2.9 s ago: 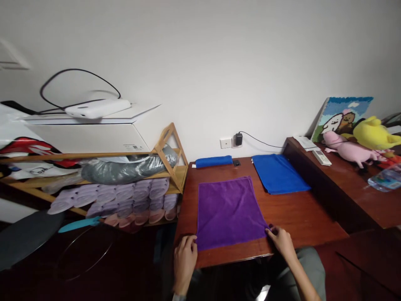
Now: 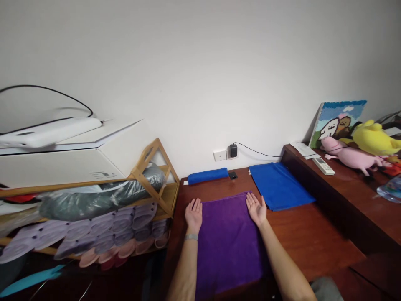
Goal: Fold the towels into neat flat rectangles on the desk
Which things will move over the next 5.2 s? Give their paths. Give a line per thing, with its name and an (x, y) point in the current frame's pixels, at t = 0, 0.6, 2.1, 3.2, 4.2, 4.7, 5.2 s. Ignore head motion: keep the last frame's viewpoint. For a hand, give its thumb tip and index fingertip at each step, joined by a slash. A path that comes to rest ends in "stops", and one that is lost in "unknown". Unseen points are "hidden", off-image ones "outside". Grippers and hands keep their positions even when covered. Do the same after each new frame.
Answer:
purple towel: (228, 241) (229, 240) (231, 245) (231, 248) (230, 248) (231, 249) (230, 253)
left hand: (190, 204)/(193, 198) (194, 205)/(197, 199) (209, 248)/(214, 240) (221, 256)/(224, 243) (186, 279)/(189, 273) (202, 269)/(206, 259) (191, 282)/(193, 273)
right hand: (261, 196)/(253, 192) (255, 193)/(249, 193) (261, 239)/(254, 231) (253, 244)/(244, 234) (288, 255)/(276, 246) (261, 253)/(251, 244) (286, 257)/(275, 247)

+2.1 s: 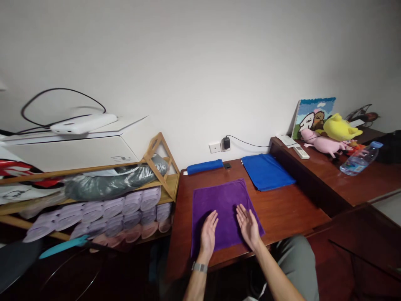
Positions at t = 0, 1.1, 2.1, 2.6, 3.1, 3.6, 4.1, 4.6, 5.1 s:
left hand: (206, 219)/(211, 214) (216, 222)/(219, 215) (189, 242)/(191, 239) (201, 233)/(205, 228) (193, 241)/(194, 237) (188, 238)/(192, 234) (219, 219)/(225, 214) (177, 244)/(182, 237) (200, 224)/(206, 216)
right hand: (249, 210)/(243, 206) (242, 212)/(235, 207) (269, 219)/(260, 215) (248, 219)/(241, 215) (267, 219)/(259, 215) (259, 218)/(252, 216) (242, 215)/(235, 212) (268, 214)/(260, 210) (246, 211)/(241, 209)

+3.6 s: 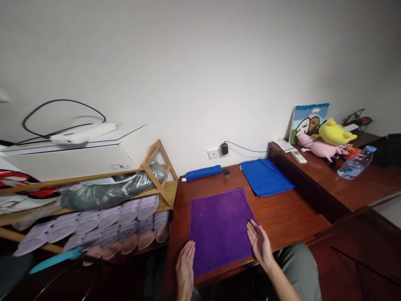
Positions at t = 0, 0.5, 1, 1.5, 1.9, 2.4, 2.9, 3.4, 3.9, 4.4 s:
left hand: (187, 247)/(191, 243) (219, 227)/(225, 221) (175, 254)/(180, 246) (199, 232)/(205, 223) (198, 226)/(206, 217) (181, 234)/(186, 223) (201, 217)/(203, 209) (211, 202)/(212, 196) (181, 213)/(182, 204) (205, 199)/(207, 193)
right hand: (259, 225)/(252, 223) (242, 222)/(235, 219) (268, 220)/(260, 217) (246, 218)/(240, 216) (248, 214)/(241, 210) (268, 209)/(260, 206) (247, 203)/(241, 202) (231, 197)/(225, 196) (260, 195)/(255, 193) (231, 191)/(224, 192)

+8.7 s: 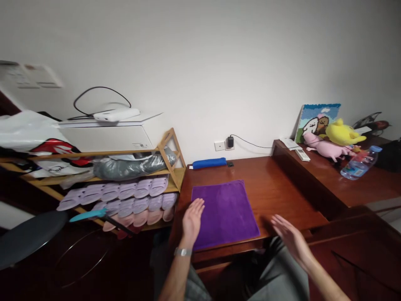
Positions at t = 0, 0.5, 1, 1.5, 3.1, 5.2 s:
left hand: (192, 206)/(198, 200) (207, 189)/(210, 182) (199, 188)/(201, 181) (189, 188)/(190, 182) (185, 207)/(185, 197) (189, 221)/(187, 212)

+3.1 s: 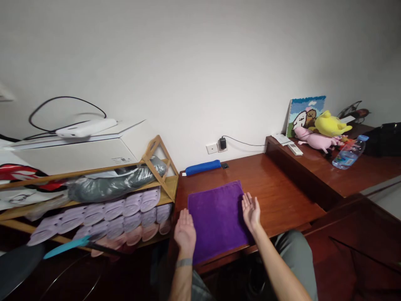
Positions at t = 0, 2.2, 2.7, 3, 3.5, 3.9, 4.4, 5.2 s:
left hand: (182, 218)/(182, 207) (189, 233)/(185, 222) (214, 192)/(216, 184) (197, 194)/(197, 188) (208, 193)/(211, 186) (190, 194)/(190, 188) (206, 206)/(208, 200) (181, 237)/(181, 227)
right hand: (254, 196)/(247, 193) (256, 204)/(249, 203) (230, 183)/(223, 183) (238, 179)/(232, 181) (227, 185)/(221, 184) (243, 176)/(238, 177) (238, 198)/(230, 197) (263, 208)/(254, 206)

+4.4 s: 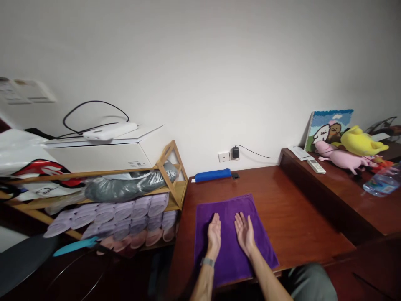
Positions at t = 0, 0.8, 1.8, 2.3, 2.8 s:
purple towel: (231, 236) (230, 237) (253, 226) (273, 190) (274, 185)
left hand: (214, 220)/(217, 212) (186, 253)/(187, 240) (192, 227)/(192, 219) (192, 229)/(196, 220) (191, 229)/(191, 222)
right hand: (249, 214)/(241, 211) (278, 232)/(267, 226) (243, 219)/(246, 206) (263, 186)/(266, 180) (258, 179)/(258, 175)

